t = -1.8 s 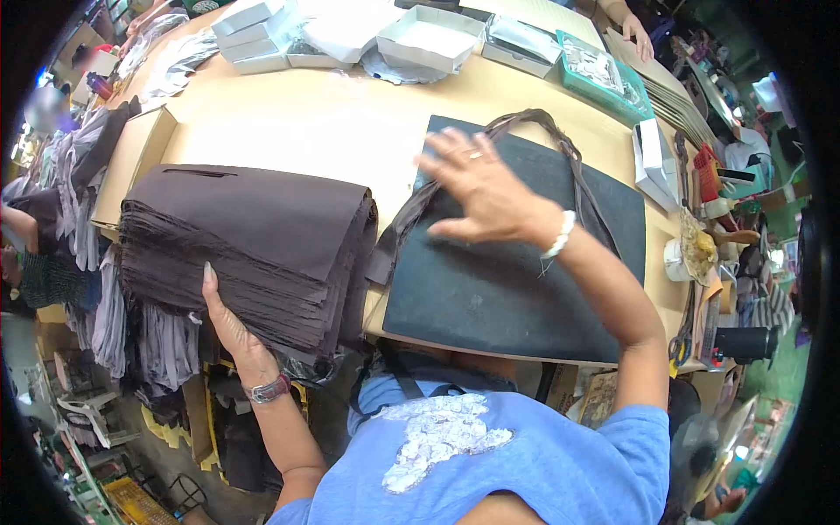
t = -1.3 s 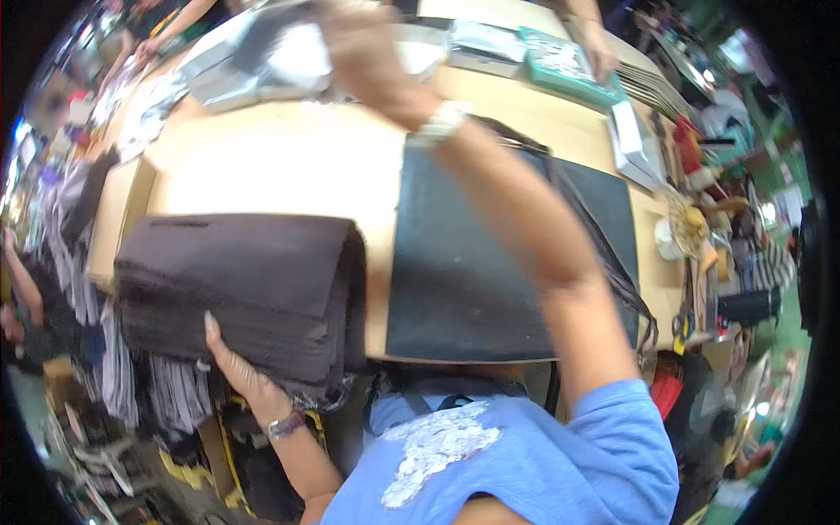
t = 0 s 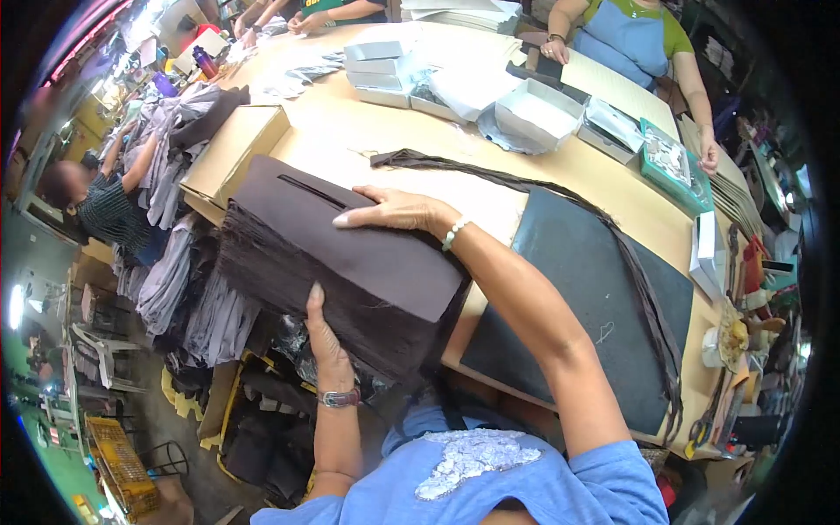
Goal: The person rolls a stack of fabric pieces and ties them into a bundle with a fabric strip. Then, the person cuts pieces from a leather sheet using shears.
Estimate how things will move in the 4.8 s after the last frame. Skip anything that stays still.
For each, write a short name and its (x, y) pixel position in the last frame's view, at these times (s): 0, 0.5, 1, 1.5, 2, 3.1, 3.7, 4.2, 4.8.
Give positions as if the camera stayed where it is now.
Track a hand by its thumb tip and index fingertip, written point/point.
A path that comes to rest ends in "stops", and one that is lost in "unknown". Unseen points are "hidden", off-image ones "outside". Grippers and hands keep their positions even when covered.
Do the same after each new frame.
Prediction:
stack of dark brown fabric pieces: (344, 269) (396, 287) (500, 306) (478, 307) (481, 327) (561, 322) (551, 327) (555, 343) (559, 350)
left hand: (314, 288)/(328, 273) (325, 327)/(356, 295) (526, 331)/(524, 303) (506, 335)/(491, 313) (525, 348)/(481, 290) (586, 343)/(576, 281) (528, 334)/(508, 266) (537, 324)/(518, 282) (506, 258)/(500, 267)
right hand: (342, 226)/(359, 192) (428, 317)/(455, 214) (575, 317)/(591, 233) (532, 319)/(517, 268) (516, 317)/(508, 267) (637, 336)/(669, 285) (604, 331)/(640, 265) (580, 325)/(619, 264) (582, 320)/(605, 267)

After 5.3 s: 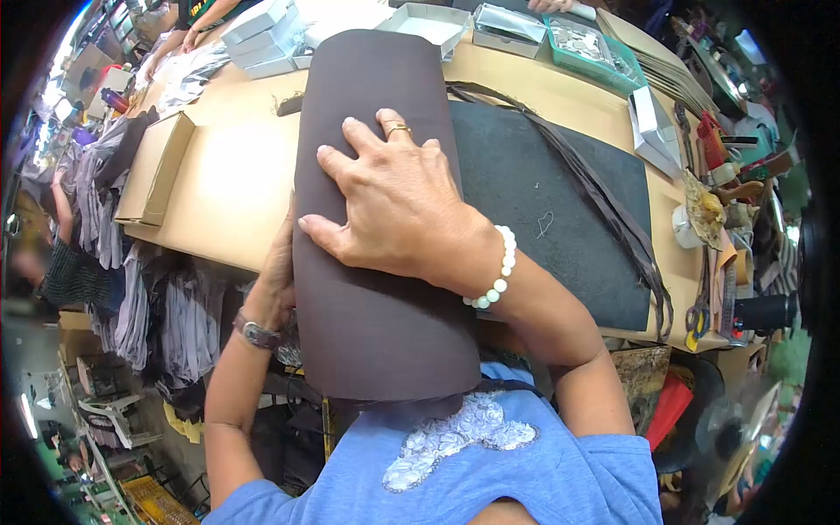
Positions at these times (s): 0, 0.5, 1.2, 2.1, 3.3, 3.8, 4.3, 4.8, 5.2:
stack of dark brown fabric pieces: (383, 223) (365, 232) (427, 167) (536, 167) (546, 169) stops
long dark brown fabric strip: (541, 125) (541, 125) (541, 125) (613, 196) (465, 84) (504, 109) (622, 83) (618, 57) (595, 57)
clear plastic scrap: hidden hidden hidden (380, 60) hidden hidden hidden (653, 87) (654, 103)
left hand: (297, 195)/(337, 189) (293, 228)/(312, 230) (314, 155)/(341, 143) (493, 94)/(499, 93) (429, 74)/(420, 80) (343, 158)/(309, 164) unknown
right hand: (324, 218)/(342, 157) (439, 169)/(449, 175) (566, 134)/(507, 124) (616, 215)/(626, 204) (610, 151)/(621, 120) (686, 232)/(688, 233) (772, 203)/(764, 194) (772, 142)/(764, 127) (646, 126)/(641, 120)

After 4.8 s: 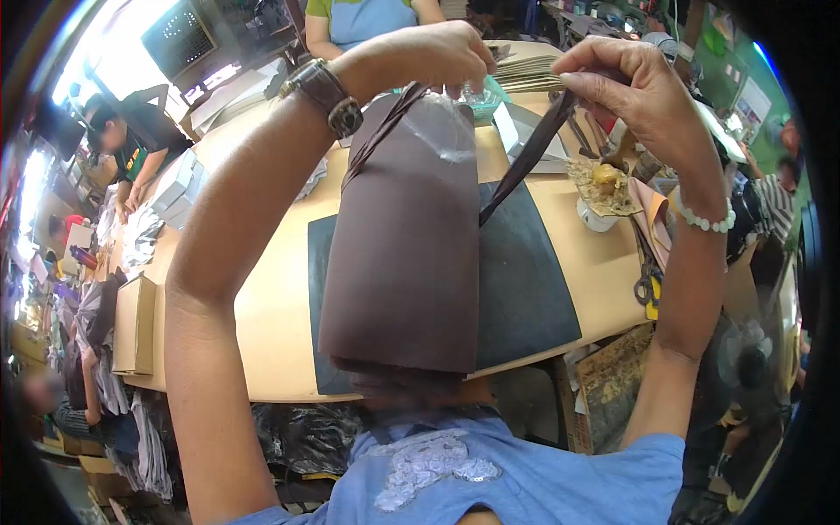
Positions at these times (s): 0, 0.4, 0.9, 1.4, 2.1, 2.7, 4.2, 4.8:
stack of dark brown fabric pieces: (407, 243) (407, 243) (407, 243) (407, 243) (407, 243) (407, 243) (407, 243) (343, 274)
long dark brown fabric strip: (381, 134) (385, 136) (507, 218) (463, 161) (476, 169) (456, 177) (415, 192) (340, 224)
clear plastic scrap: (440, 129) (465, 133) (529, 144) (545, 295) hidden hidden hidden hidden
left hand: (486, 87)/(491, 81) (495, 56)/(492, 62) (530, 193)/(494, 168) (491, 103)/(500, 131) (509, 132)/(512, 170) (470, 180)/(488, 171) (333, 190)/(327, 203) (252, 162)/(261, 227)
right hand: (567, 81)/(555, 72) (463, 163)/(463, 158) (578, 144)/(571, 144) (570, 321)/(569, 318) (563, 171)/(553, 167) (511, 162)/(476, 177) (548, 161)/(530, 173) (521, 100)/(506, 135)

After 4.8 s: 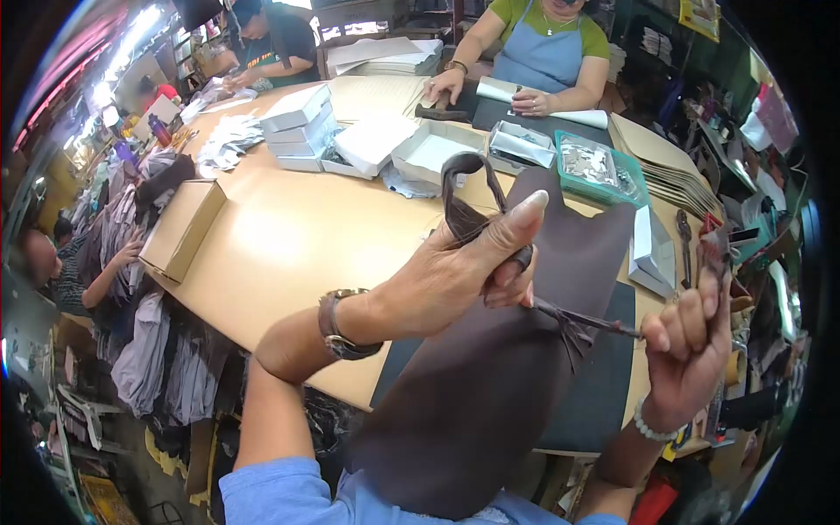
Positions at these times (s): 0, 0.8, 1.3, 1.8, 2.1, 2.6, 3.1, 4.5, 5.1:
stack of dark brown fabric pieces: (505, 341) (501, 340) (487, 352) (487, 352) (487, 352) (487, 352) (487, 352) (487, 352) (475, 344)
long dark brown fabric strip: (562, 316) (525, 339) (566, 351) (578, 326) (559, 324) (548, 317) (541, 351) (536, 330) (523, 327)
left hand: (521, 199)/(487, 276) (426, 242)/(410, 301) (627, 295)/(618, 272) (566, 340)/(583, 318) (563, 306)/(566, 309) (563, 311)/(530, 331) (537, 352)/(545, 333) (491, 325)/(511, 307) (479, 285)/(465, 326)
right hand: (723, 282)/(709, 314) (645, 336)/(633, 359) (641, 316)/(613, 310) (660, 266)/(628, 298) (695, 270)/(677, 244) (548, 229)/(554, 206) (506, 401)/(492, 376) (558, 328)/(551, 314) (574, 332)/(577, 329)

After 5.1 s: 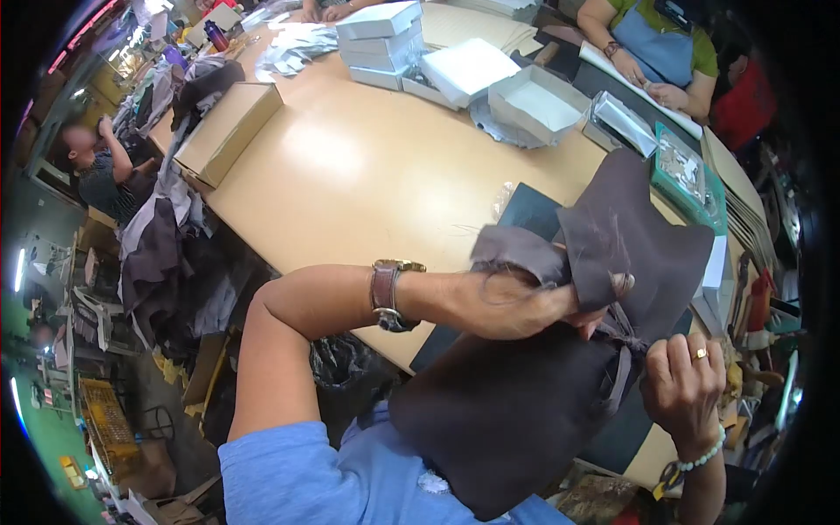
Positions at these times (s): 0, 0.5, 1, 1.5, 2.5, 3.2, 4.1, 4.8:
stack of dark brown fabric pieces: (558, 335) (557, 351) (435, 333) (254, 341) hidden hidden hidden hidden
long dark brown fabric strip: (627, 339) (626, 310) (451, 294) (223, 372) hidden hidden hidden hidden
left hand: (619, 283)/(576, 322) (493, 366)/(467, 286) (319, 314)/(363, 301) (308, 368)/(323, 360) (316, 324)/(310, 315) (350, 401)/(349, 381) (682, 492)/(729, 440) (670, 486)/(729, 416)
right hand: (660, 356)/(665, 353) (631, 402)/(641, 385) (481, 427)/(555, 356) (230, 360)/(190, 315) (442, 361)/(452, 329) (537, 384)/(561, 368) (708, 428)/(715, 424) (739, 437)/(744, 436)

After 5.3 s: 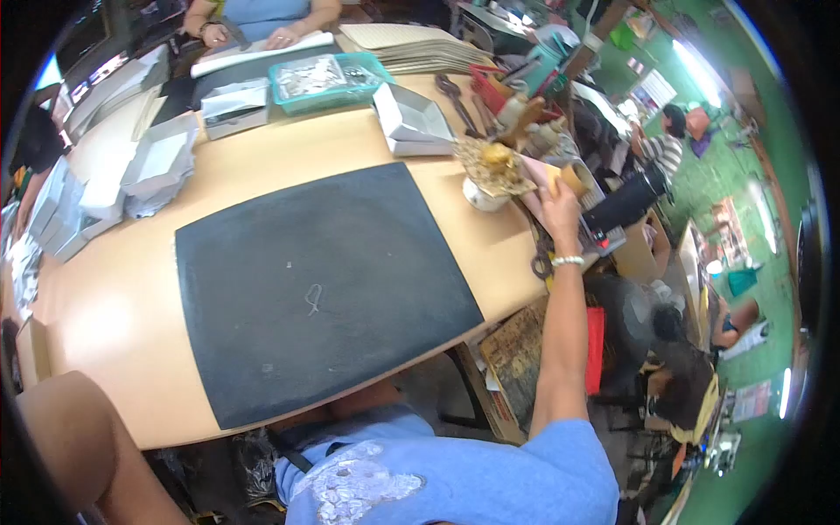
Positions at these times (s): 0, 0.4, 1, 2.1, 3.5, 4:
pink and orange leather sheet: (545, 186) (547, 198) (616, 164) (359, 294) (109, 386) (64, 409)
black cutting mat: (322, 289) (322, 289) (322, 289) (322, 289) (126, 356) (97, 367)
left hand: (237, 370)/(216, 219) (248, 334)/(237, 191) (210, 445)/(155, 245) (288, 411)/(287, 413) (76, 422)/(76, 426) (61, 419)/(58, 431)
right hand: (543, 187)/(558, 178) (537, 205)/(553, 181) (666, 138)/(685, 126) (426, 282)/(434, 258) (171, 358)/(174, 336) (130, 408)/(134, 393)

